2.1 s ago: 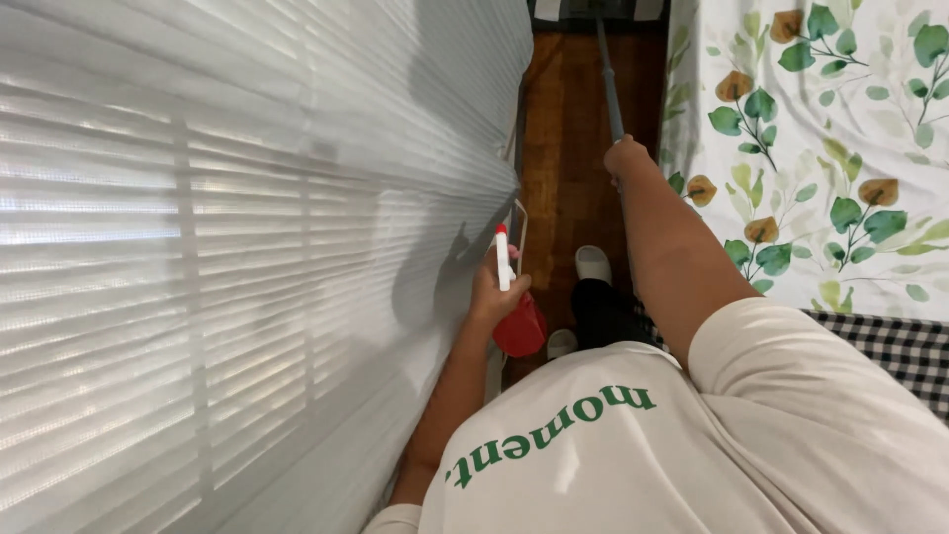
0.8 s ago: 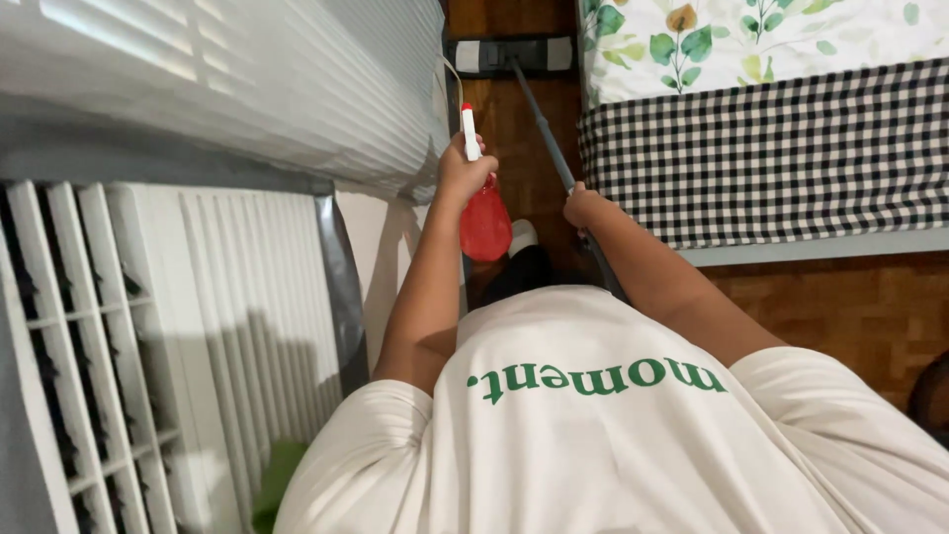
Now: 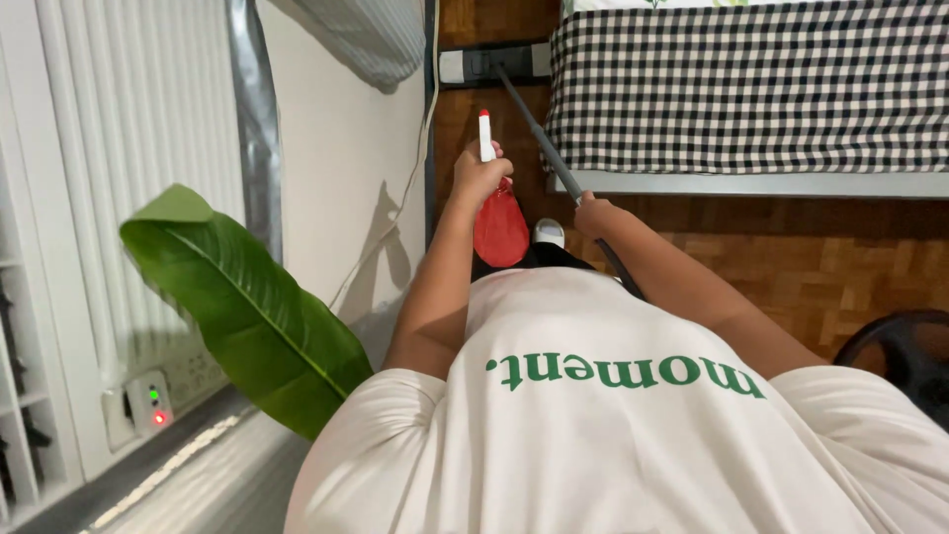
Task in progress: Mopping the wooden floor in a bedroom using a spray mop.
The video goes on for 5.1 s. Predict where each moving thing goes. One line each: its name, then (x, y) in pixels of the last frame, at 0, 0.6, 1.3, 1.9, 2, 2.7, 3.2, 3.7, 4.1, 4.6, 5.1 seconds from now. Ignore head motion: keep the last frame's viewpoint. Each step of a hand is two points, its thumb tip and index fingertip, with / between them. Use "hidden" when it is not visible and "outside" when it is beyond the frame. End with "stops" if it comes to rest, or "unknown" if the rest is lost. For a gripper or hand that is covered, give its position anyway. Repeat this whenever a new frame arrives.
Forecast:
grey flat mop: (537, 131) (542, 137) (539, 125) (532, 116) (533, 111) outside outside (531, 62) (535, 102) (526, 43) outside
red spray bottle: (498, 220) (504, 239) (483, 238) (469, 231) (469, 231) (463, 182) (461, 195) (455, 230) (462, 245) (449, 230) (447, 172)
left hand: (511, 172)/(502, 152) (522, 197)/(513, 179) (503, 201)/(491, 177) (483, 193)/(476, 163) (483, 192)/(476, 162) (467, 140)/(461, 118) (464, 155)/(456, 132) (470, 188)/(464, 161) (482, 209)/(479, 177) (461, 189)/(457, 166) (456, 135)/(450, 111)
right hand: (599, 227)/(595, 218) (591, 221)/(595, 215) (582, 206)/(584, 197) (561, 192)/(568, 191) (559, 189)/(570, 187) (561, 92)/(567, 83) (550, 54)/(559, 61) (555, 144)/(559, 152) (562, 170)/(566, 177) (550, 113)/(550, 131) (539, 14)/(539, 41)

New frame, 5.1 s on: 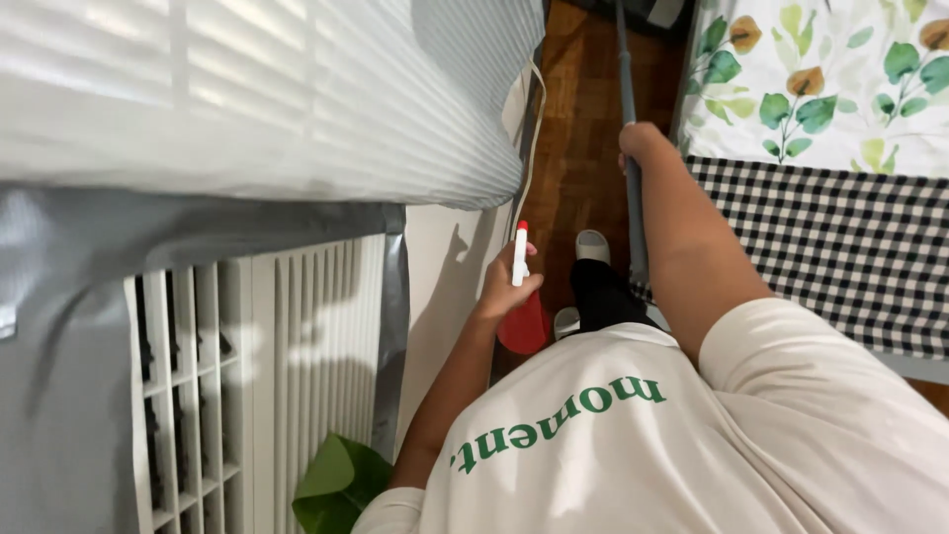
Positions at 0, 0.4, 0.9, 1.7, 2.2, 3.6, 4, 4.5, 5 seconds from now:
grey flat mop: (624, 62) (625, 69) (612, 175) (615, 229) (625, 183) (612, 297) (613, 292) (613, 286) (615, 253)
red spray bottle: (522, 313) (523, 322) (523, 368) (540, 403) (554, 425) (556, 431) (560, 424) (567, 416) (558, 404)
left hand: (535, 280)/(533, 253) (535, 281)/(531, 257) (536, 334)/(528, 307) (551, 363)/(544, 341) (555, 386)/(540, 361) (577, 396)/(568, 372) (581, 395)/(577, 366) (593, 383)/(582, 350) (576, 367)/(561, 336)
right hand: (632, 127)/(628, 148) (632, 135)/(634, 158) (627, 235)/(628, 257) (638, 299)/(641, 287) (662, 268)/(651, 248) (638, 377)/(646, 348) (643, 377)/(647, 343) (648, 384)/(648, 348) (643, 327)/(647, 302)

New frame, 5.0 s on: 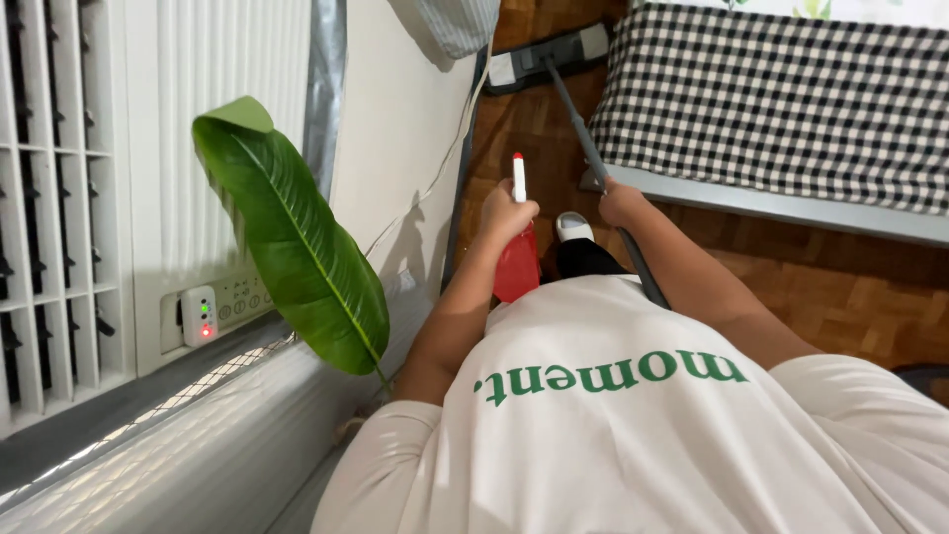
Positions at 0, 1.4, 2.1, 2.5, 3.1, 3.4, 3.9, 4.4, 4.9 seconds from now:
grey flat mop: (577, 122) (577, 144) (586, 24) outside (590, 42) (585, 122) (581, 208) (571, 186) (585, 214)
red spray bottle: (516, 258) (493, 280) (499, 257) (517, 246) (527, 280) (542, 320) (556, 343) (566, 347) (571, 322)
left hand: (536, 214)/(522, 191) (510, 244)/(507, 215) (514, 219)/(507, 193) (521, 210)/(513, 181) (530, 239)/(521, 216) (543, 278)/(534, 253) (564, 306)/(549, 279) (571, 304)/(554, 280) (577, 279)/(562, 257)
right hand: (601, 198)/(606, 178) (597, 241)/(595, 218) (588, 118)/(597, 100) (597, 64)/(603, 47) (614, 114)/(610, 112) (616, 175)/(610, 183) (623, 266)/(627, 234) (618, 234)/(619, 214) (649, 283)/(638, 249)

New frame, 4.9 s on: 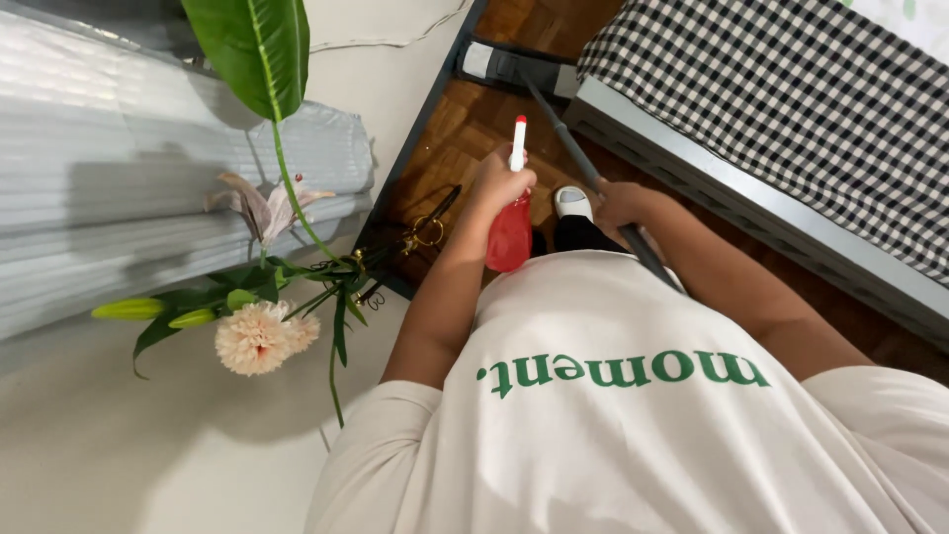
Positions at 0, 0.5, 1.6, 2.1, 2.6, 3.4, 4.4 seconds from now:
grey flat mop: (562, 131) (560, 136) (592, 50) outside outside (507, 138) (562, 104)
red spray bottle: (510, 227) (512, 226) (485, 238) (544, 195) (557, 213) (557, 304) (598, 253)
left hand: (531, 183)/(524, 159) (538, 178)/(522, 158) (500, 194)/(491, 178) (543, 146)/(534, 128) (552, 158)/(534, 138) (550, 262)/(530, 246) (582, 214)/(559, 202)
right hand: (596, 217)/(598, 186) (588, 201)/(596, 178) (599, 108)/(609, 105) (639, 28)/(641, 19) (656, 33)/(656, 24) (558, 186)/(551, 162) (637, 145)/(606, 121)

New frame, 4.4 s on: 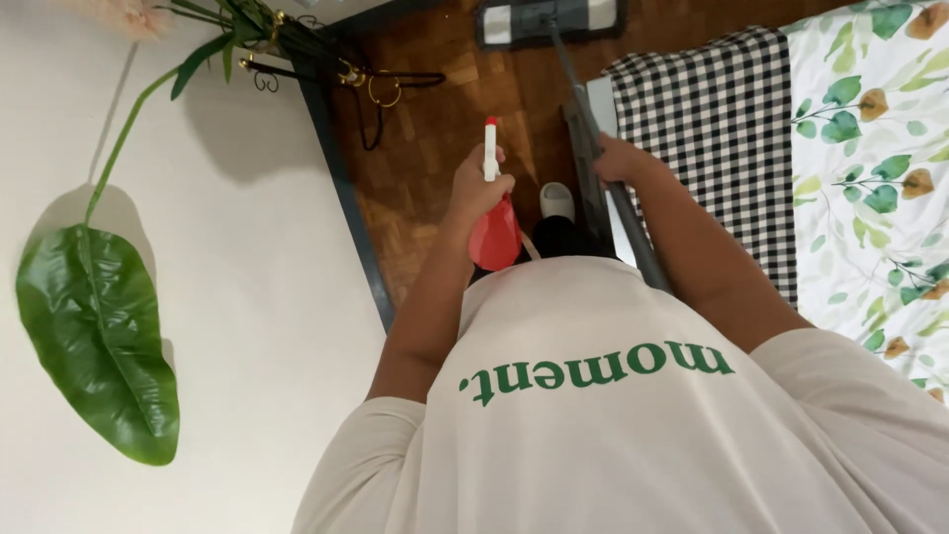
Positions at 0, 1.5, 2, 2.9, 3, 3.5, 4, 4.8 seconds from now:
grey flat mop: (580, 93) (549, 127) (521, 65) (551, 208) (549, 203) (539, 129) (589, 47) (515, 72)
red spray bottle: (495, 228) (509, 254) (498, 302) (482, 337) (483, 338) (477, 332) (479, 276) (440, 266)
left hand: (511, 187)/(504, 162) (517, 209)/(507, 190) (498, 265)/(487, 248) (491, 306)/(483, 278) (491, 306)/(483, 278) (480, 296)/(472, 272) (483, 236)/(475, 211) (443, 224)/(435, 201)
right hand: (598, 180)/(597, 141) (582, 194)/(578, 182) (538, 135)/(540, 125) (576, 274)/(577, 236) (571, 268)/(575, 233) (561, 189)/(566, 179) (598, 126)/(607, 114) (515, 142)/(526, 136)

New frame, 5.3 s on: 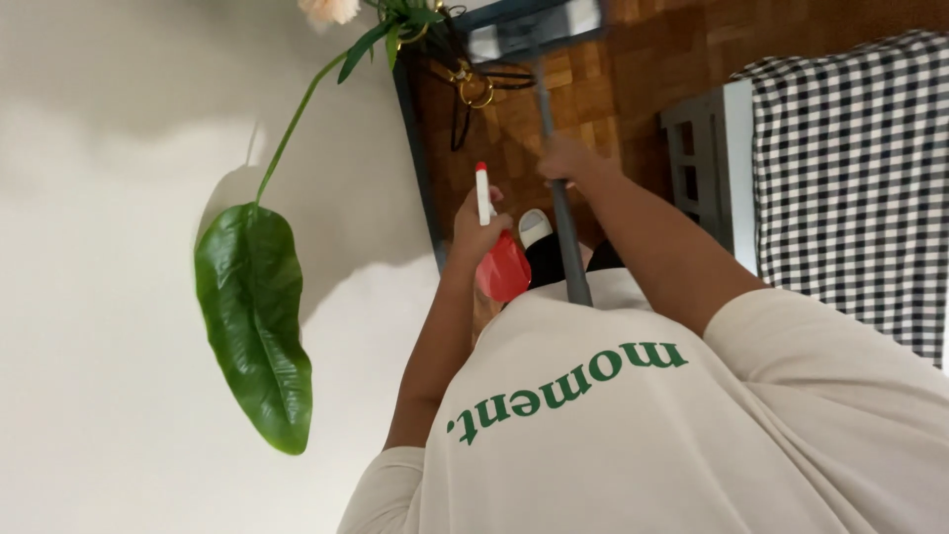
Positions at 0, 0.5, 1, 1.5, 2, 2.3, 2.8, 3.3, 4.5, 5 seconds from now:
grey flat mop: (541, 98) (578, 85) (690, 62) (686, 113) (630, 201) (588, 204) (541, 260) (546, 239) (542, 157) (557, 164)
red spray bottle: (501, 261) (538, 253) (598, 253) (600, 288) (576, 350) (555, 359) (523, 329) (521, 245) (520, 198) (528, 204)
metal stand with artificial flowers and leaves: (430, 33) (430, 33) (430, 33) (430, 33) (430, 33) (430, 33) (430, 33) (430, 33) (446, 48) outside
left hand: (509, 223)/(499, 197) (549, 209)/(538, 184) (608, 211)/(596, 184) (606, 248)/(593, 221) (581, 314)/(565, 285) (552, 323)/(536, 299) (517, 280)/(489, 266) (523, 197)/(477, 180) (523, 152)/(480, 137) (533, 155)/(492, 139)
right hand: (545, 173)/(547, 162) (599, 145)/(607, 120) (711, 123)/(712, 106) (716, 190)/(708, 155) (659, 260)/(653, 236) (600, 234)/(604, 240) (521, 257)/(533, 246) (532, 131)/(542, 128) (456, 42)/(461, 33) outside

